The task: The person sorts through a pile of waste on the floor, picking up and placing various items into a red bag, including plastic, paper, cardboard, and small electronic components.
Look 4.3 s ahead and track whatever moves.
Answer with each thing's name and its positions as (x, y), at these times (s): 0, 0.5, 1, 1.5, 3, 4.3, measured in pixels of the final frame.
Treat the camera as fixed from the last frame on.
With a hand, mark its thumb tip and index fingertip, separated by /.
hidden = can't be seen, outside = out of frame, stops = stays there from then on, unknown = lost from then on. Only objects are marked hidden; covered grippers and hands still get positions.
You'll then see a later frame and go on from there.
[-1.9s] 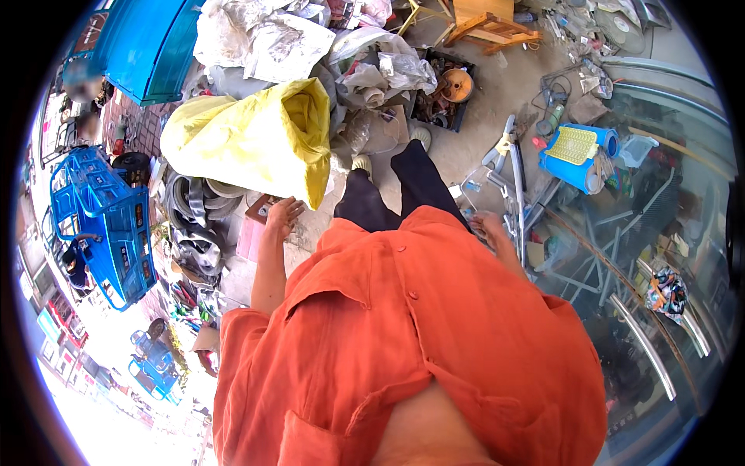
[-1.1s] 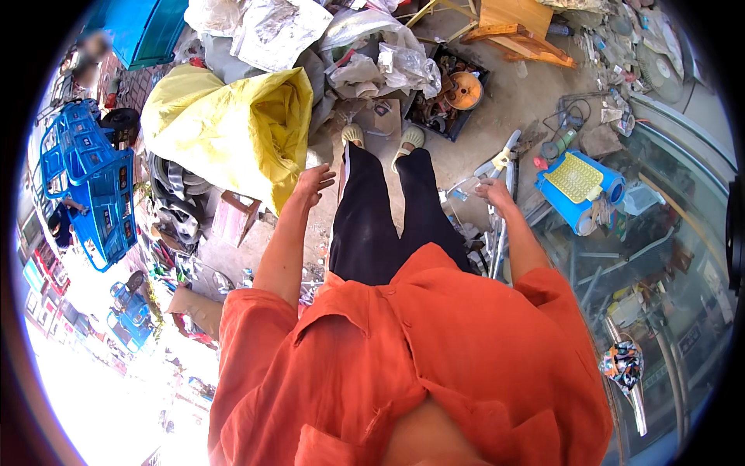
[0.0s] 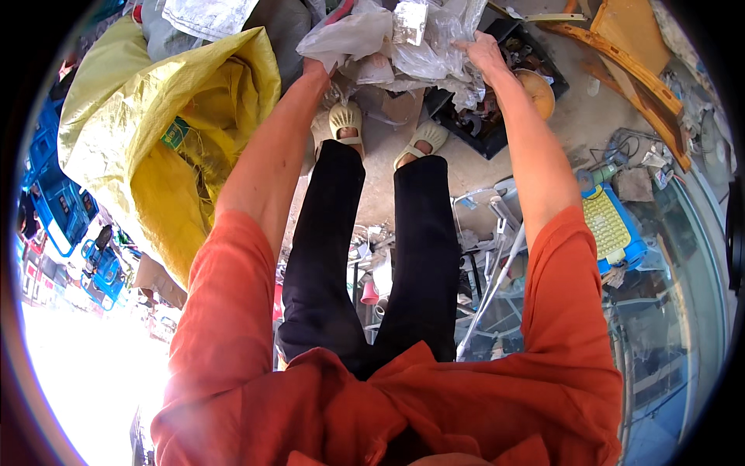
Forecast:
white woven sack of waste: (396, 44) (391, 41) (405, 92) (388, 139) (270, 293) (271, 274)
left hand: (344, 47)/(340, 45) (315, 54)/(316, 55) (307, 93)/(310, 99) (268, 173)/(272, 159) (312, 318)/(313, 311) (307, 292)/(310, 285)
right hand: (454, 42)/(465, 34) (460, 60)/(471, 58) (497, 141)/(497, 137) (519, 166)/(520, 160) (237, 268)/(239, 259) (288, 278)/(293, 281)

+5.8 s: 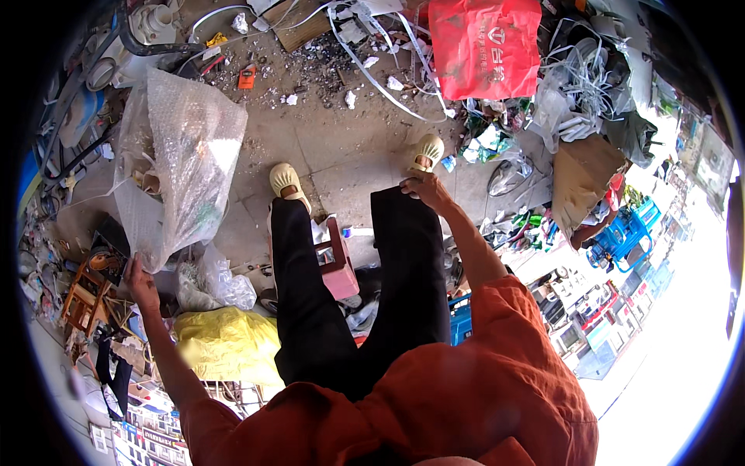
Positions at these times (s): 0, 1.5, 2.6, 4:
white woven sack of waste: (177, 163) (198, 192) stops
red tote bag: (484, 47) (261, 98) (249, 74) (342, 74)
bunch of white strapping and clear film: (384, 64) (384, 64) (415, 62) (451, 61)
left hand: (138, 264)/(138, 256) (258, 107)/(251, 95) (213, 45)/(218, 15) (358, 94)/(360, 96)
right hand: (409, 183)/(404, 177) (372, 86)/(353, 76) (439, 40)/(444, 28) (466, 54)/(471, 42)

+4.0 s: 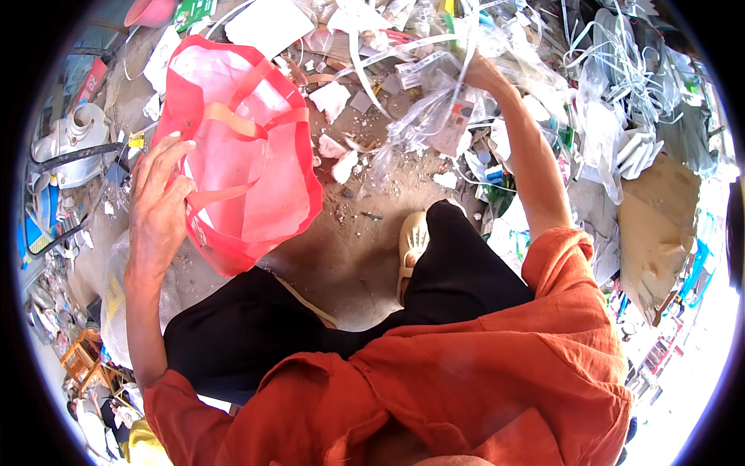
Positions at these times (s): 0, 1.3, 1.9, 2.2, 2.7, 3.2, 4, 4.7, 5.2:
red tote bag: (239, 151) (189, 182) (195, 157) (206, 155) (233, 157) (201, 180) (201, 177) (204, 149) (205, 138)
bunch of white strapping and clear film: (431, 87) (481, 79) (387, 93) (384, 106) outside (172, 106) (203, 152) (222, 116) (222, 116)
left hand: (181, 187)/(182, 189) (160, 194)/(156, 174) (145, 188)/(146, 175) (150, 182)/(151, 169) (172, 162)/(175, 152) (147, 185)/(151, 172) (148, 233)/(139, 207) (127, 232)/(128, 212) (111, 225)/(113, 206)
right hand: (455, 73)/(458, 54) (485, 62)/(494, 58) (389, 59)/(394, 33) (396, 76)/(406, 53) outside (183, 40)/(168, 58) (236, 138)/(234, 125) (329, 185)/(312, 187) (520, 120)/(547, 124)

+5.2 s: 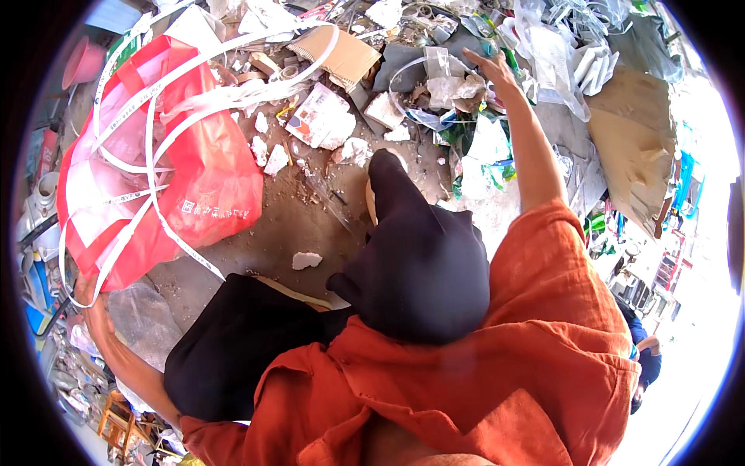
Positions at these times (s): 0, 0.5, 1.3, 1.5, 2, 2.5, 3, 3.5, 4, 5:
red tote bag: (157, 163) (161, 163) (162, 161) (161, 162) (160, 159) (162, 160) (163, 168) (167, 183) (156, 209) (176, 169)
dark grey rubber sheet: (425, 64) (462, 77) (497, 138) (485, 137) (420, 108) (408, 99) (392, 51) (101, 132) (190, 163) (176, 183)
green and yellow plastic wrappers: (483, 157) (483, 157) (483, 157) (483, 157) (482, 63) (477, 49) outside hidden (138, 115) (109, 134)
left hand: (93, 274)/(91, 257) (95, 265)/(92, 248) (94, 259)/(92, 242) (94, 260)/(93, 243) (96, 262)/(95, 245) (99, 259)/(98, 243) (97, 242)/(97, 226) (94, 221)/(101, 210) (77, 247)/(78, 233) (79, 242)/(76, 233)
right hand: (460, 57)/(491, 56) (468, 66)/(471, 54) (501, 144)/(498, 153) (494, 132)/(496, 139) (427, 111)/(441, 105) (414, 93)/(452, 70) (418, 34)/(419, 22) unknown

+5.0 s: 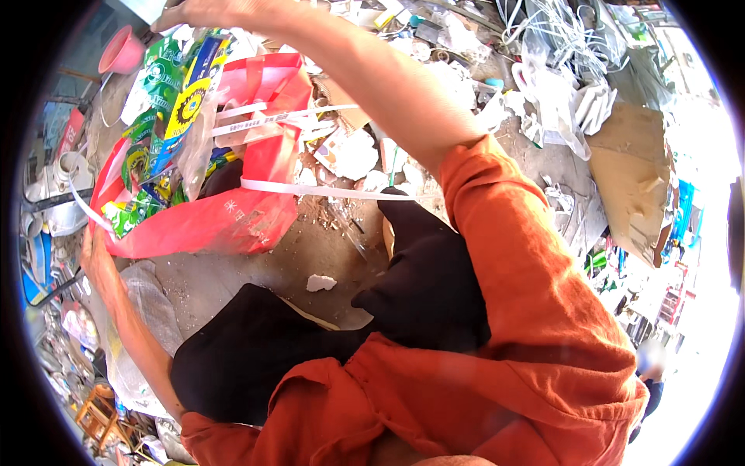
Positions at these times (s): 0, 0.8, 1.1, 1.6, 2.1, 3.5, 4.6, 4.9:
red tote bag: (209, 175) (194, 185) (203, 169) (193, 185) (197, 185) (201, 191) (199, 195) (198, 198)
green and yellow plastic wrappers: (172, 116) (153, 189) (188, 168) stops
crumpled whitish plastic scrap: (559, 204) (559, 204) (559, 204) (559, 204) (572, 192) (563, 158) (549, 93) (546, 121)
translucent plastic sheet: (553, 99) (553, 99) (553, 99) (553, 99) (553, 99) (553, 99) (532, 84) (539, 111)
small grey metal bracket: hidden hidden hidden hidden (543, 209) (534, 172) (487, 195) (487, 195)
left hand: (102, 217)/(100, 209) (93, 234)/(91, 227) (96, 217)/(92, 207) (79, 174)/(70, 149) (97, 144)/(91, 120) (105, 169)/(97, 147) (108, 176)/(99, 155) (108, 181)/(100, 159)
right hand: (170, 44)/(174, 35) (177, 185)/(178, 186) (313, 60)/(293, 65) (540, 230)/(554, 236) (553, 212)/(556, 208) (557, 181)/(562, 173) (520, 118)/(521, 116) (545, 135)/(552, 140)

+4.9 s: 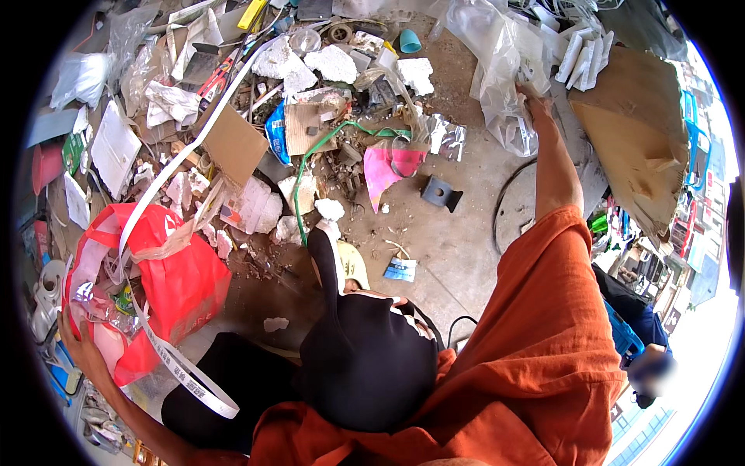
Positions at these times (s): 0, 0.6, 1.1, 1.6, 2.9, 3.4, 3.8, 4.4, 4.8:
red tote bag: (145, 289) (137, 277) (133, 282) (138, 284) (131, 320) (136, 318) (143, 323) (127, 333) (124, 332)
crumpled whitish plastic scrap: (512, 82) (397, 39) (233, 162) (304, 26) hidden hidden hidden hidden hidden
translucent plastic sheet: (501, 70) (366, 94) (241, 146) (318, 120) (129, 221) (130, 313) (103, 336) stops
white paper scrap: hidden hidden hidden hidden hidden hidden hidden (237, 144) (213, 126)
left hand: (78, 322)/(65, 307) (76, 327)/(61, 311) (81, 344)/(66, 331) (88, 341)/(68, 331) (67, 339)/(78, 334) (90, 353)/(85, 345) (97, 393)/(93, 389) (100, 374)/(78, 362) (106, 348)/(88, 331)
right hand: (517, 90)/(527, 94) (404, 61)/(405, 48) (244, 181)/(247, 117) (333, 68)/(331, 54) (152, 274)/(142, 271) (150, 334)/(148, 326) (242, 48)/(254, 28) (245, 162)/(212, 104) (228, 166)/(212, 112)

